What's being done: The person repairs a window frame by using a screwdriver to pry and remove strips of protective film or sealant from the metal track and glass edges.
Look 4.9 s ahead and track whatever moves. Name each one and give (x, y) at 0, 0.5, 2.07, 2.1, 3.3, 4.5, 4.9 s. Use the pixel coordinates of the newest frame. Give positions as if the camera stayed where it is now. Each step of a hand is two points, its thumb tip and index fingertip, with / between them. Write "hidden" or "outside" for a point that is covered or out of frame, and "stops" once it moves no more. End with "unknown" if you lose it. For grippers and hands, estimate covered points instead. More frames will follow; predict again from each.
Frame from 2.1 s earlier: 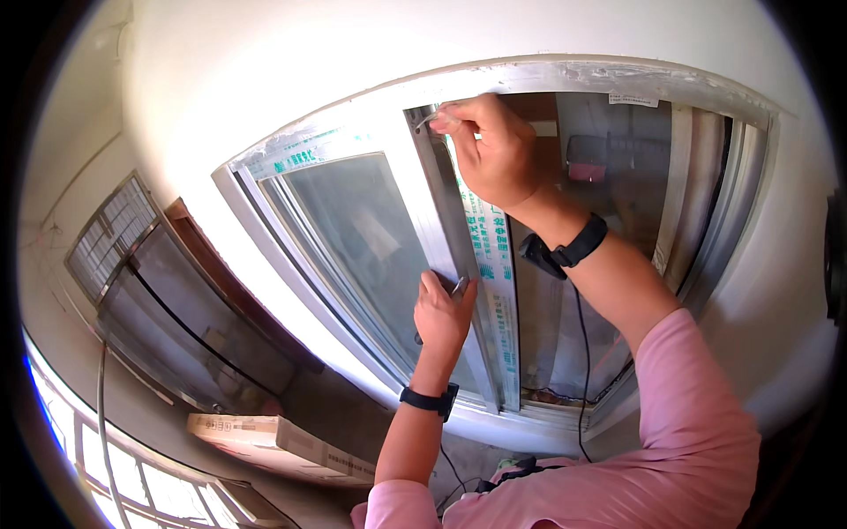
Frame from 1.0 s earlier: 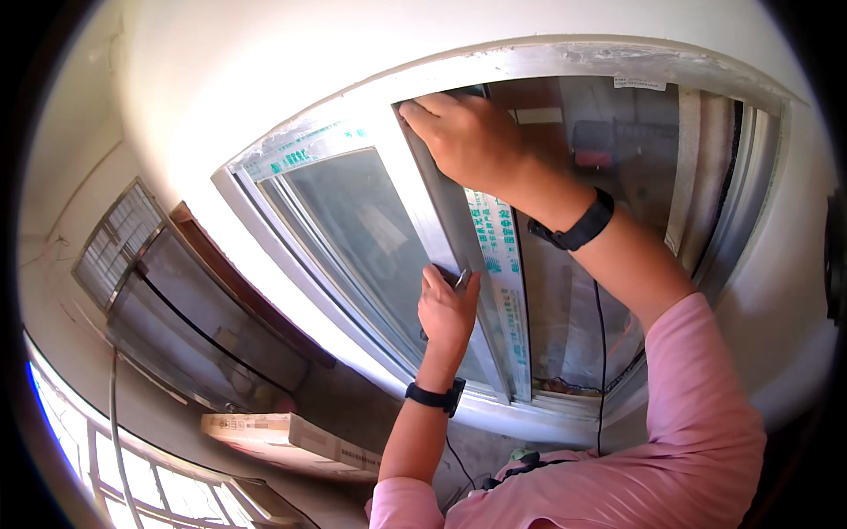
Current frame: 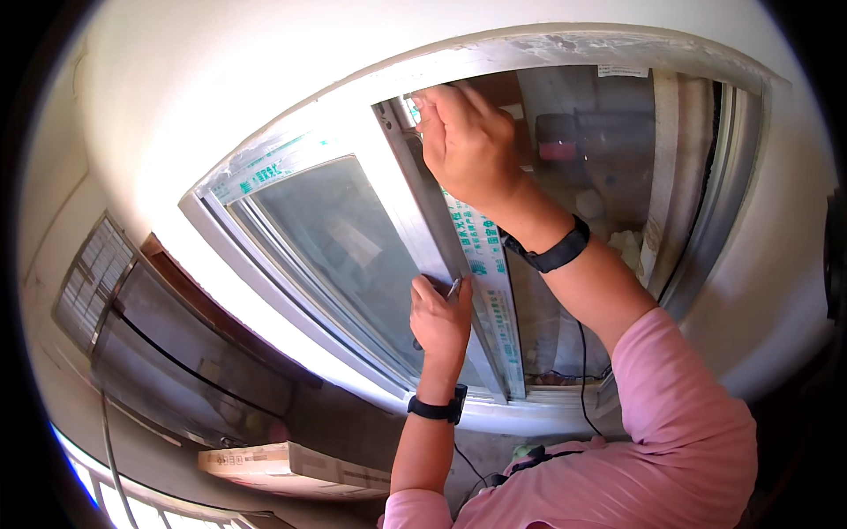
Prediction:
small metal screw: (408, 99) hidden hidden hidden (397, 100) (506, 424) (496, 435)
left hand: (469, 280)/(436, 292) (466, 280)/(433, 293) (468, 281)/(437, 292) (468, 281)/(437, 292) (471, 282)/(439, 294) (506, 425)/(505, 423) (490, 447)/(497, 435)
right hand: (425, 104)/(423, 104) (400, 121)/(396, 115) (403, 117)/(405, 113) (404, 116)/(406, 113) (412, 109)/(418, 109) (510, 424)/(513, 423) (497, 439)/(497, 442)

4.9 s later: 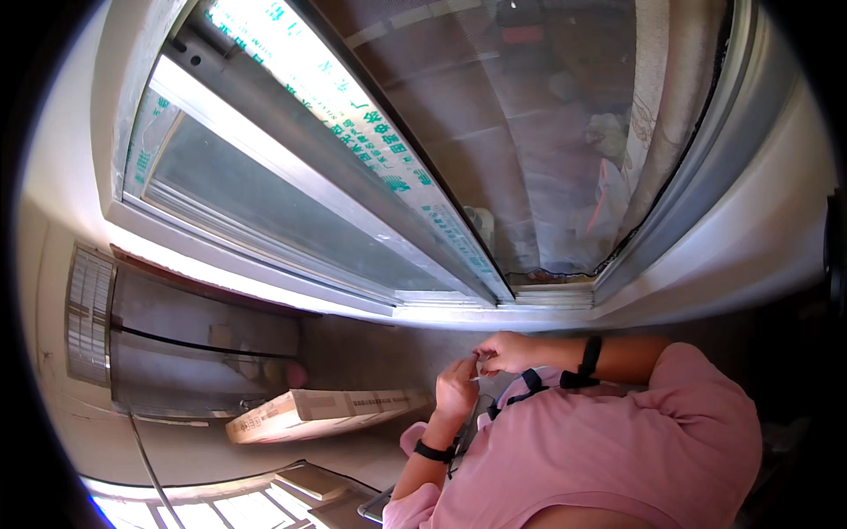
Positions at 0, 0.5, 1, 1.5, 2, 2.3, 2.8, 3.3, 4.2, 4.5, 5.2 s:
black and orange screwdriver: hidden (401, 397) (423, 382) (460, 354) (530, 294) (537, 292) (528, 287) (527, 230) outside outside outside
left hand: (473, 373)/(479, 359) (415, 394)/(408, 398) (441, 342)/(437, 347) (421, 251)/(445, 242) (288, 92)/(290, 99) (278, 85)/(285, 91) (283, 83)/(281, 95) (313, 64)/(269, 66) (339, 71)/(282, 74) (300, 36)/(270, 34) outside/(338, 12)
right hand: (478, 365)/(480, 367) (495, 334)/(490, 308) (445, 196)/(455, 165) (465, 328)/(458, 303) (535, 315)/(528, 299) (544, 314)/(537, 297) (541, 312)/(527, 295) (547, 272)/(532, 232) outside outside outside

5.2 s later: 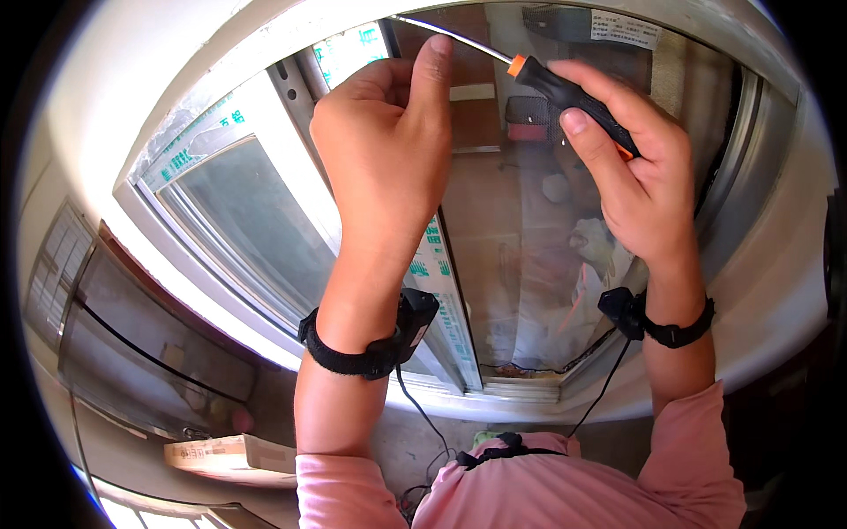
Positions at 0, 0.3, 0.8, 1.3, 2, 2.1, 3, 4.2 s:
black and orange screwdriver: (520, 66) (522, 66) (525, 72) (532, 73) (531, 74) (531, 74) (570, 212) (550, 254)
left hand: (434, 44)/(434, 103) (428, 23)/(441, 72) (445, 27)/(448, 80) (447, 25)/(457, 84) (451, 30)/(461, 82) (450, 30)/(462, 83) (354, 33)/(355, 47) (354, 46)/(356, 61)
right hand: (568, 115)/(555, 69) (571, 115)/(561, 69) (574, 122)/(565, 73) (584, 122)/(569, 73) (585, 122)/(572, 74) (585, 121)/(572, 72) (598, 248)/(599, 211) (579, 283)/(576, 250)

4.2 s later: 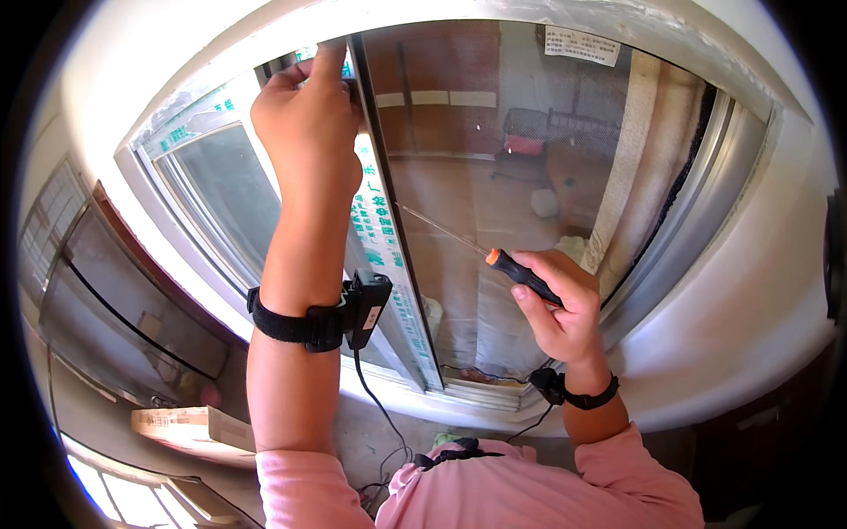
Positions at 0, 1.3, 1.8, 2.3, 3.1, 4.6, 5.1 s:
black and orange screwdriver: (494, 257) (438, 246) (451, 419) (486, 402) (488, 387) (497, 393) (497, 394)
long strip of green-printed protective film: (375, 218) (390, 267) (437, 386) hidden hidden hidden hidden
left hand: (331, 53)/(335, 65) (399, 343)/(404, 355) (414, 372)/(409, 364) (413, 368)/(412, 380) (368, 393)/(365, 393) (390, 235)/(383, 244) (382, 231)/(383, 244)
right hand: (521, 287)/(519, 255) (397, 269)/(416, 262) (442, 430)/(452, 431) (463, 413)/(464, 408) (481, 403)/(482, 393) (490, 408)/(491, 399) (490, 408)/(490, 399)

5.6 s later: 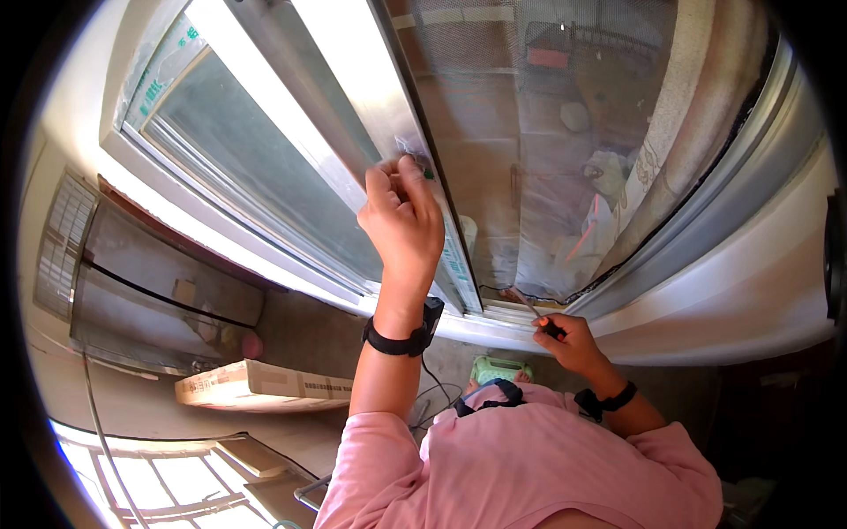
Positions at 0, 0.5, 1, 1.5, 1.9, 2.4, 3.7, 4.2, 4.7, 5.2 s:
black and orange screwdriver: (543, 321) (540, 323) (541, 322) (537, 324) (535, 324) (535, 326) (527, 327) (465, 218) (475, 229) (496, 292)
torn narrow strip of green-printed protective film: (454, 247) (454, 247) (454, 247) (454, 247) (454, 247) (454, 247) (423, 168) (430, 211) (442, 224) (472, 276)
left hand: (407, 156)/(410, 172) (408, 142)/(411, 154) (395, 150)/(404, 166) (406, 143)/(406, 159) (398, 140)/(407, 162) (407, 140)/(403, 149) (396, 153)/(405, 184) (428, 249)/(429, 273) (349, 391)/(375, 378) (305, 515)/(320, 524)
right hand: (536, 338)/(535, 327) (534, 339)/(535, 328) (535, 339)/(536, 329) (532, 341)/(533, 330) (531, 341)/(531, 331) (531, 342)/(531, 332) (524, 342)/(524, 334) (445, 242)/(448, 248) (443, 246)/(452, 255) (470, 302)/(474, 309)

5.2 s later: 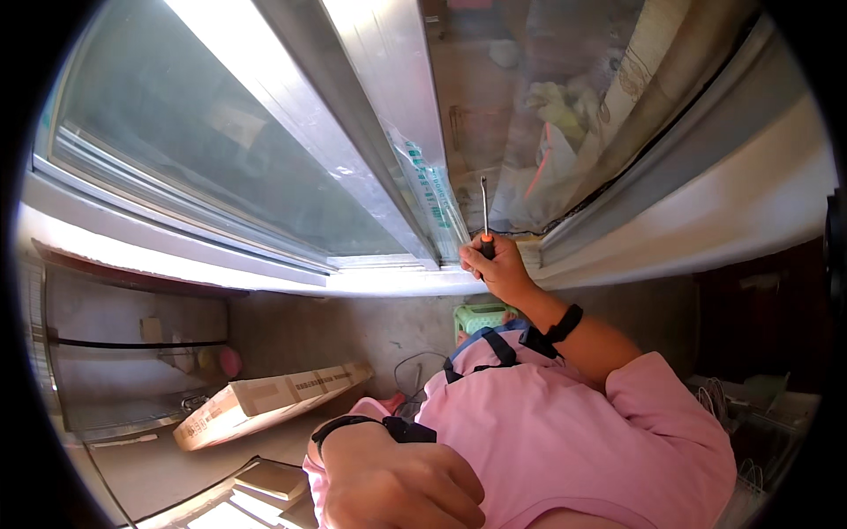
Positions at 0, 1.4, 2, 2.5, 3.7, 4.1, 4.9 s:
black and orange screwdriver: (486, 234) (478, 300) (523, 244) (538, 249) (557, 252) (553, 252) (551, 255)
torn narrow strip of green-printed protective film: (454, 222) (458, 311) (355, 356) hidden hidden hidden hidden
left hand: outside (443, 309)/(446, 305) (361, 367)/(355, 371) (369, 283)/(363, 279) (411, 157)/(401, 162) (405, 159)/(400, 160) (412, 157)/(399, 164)
right hand: (460, 252)/(466, 258) (472, 321)/(476, 314) (531, 267)/(527, 249) (545, 271)/(537, 247) (561, 273)/(554, 251) stops

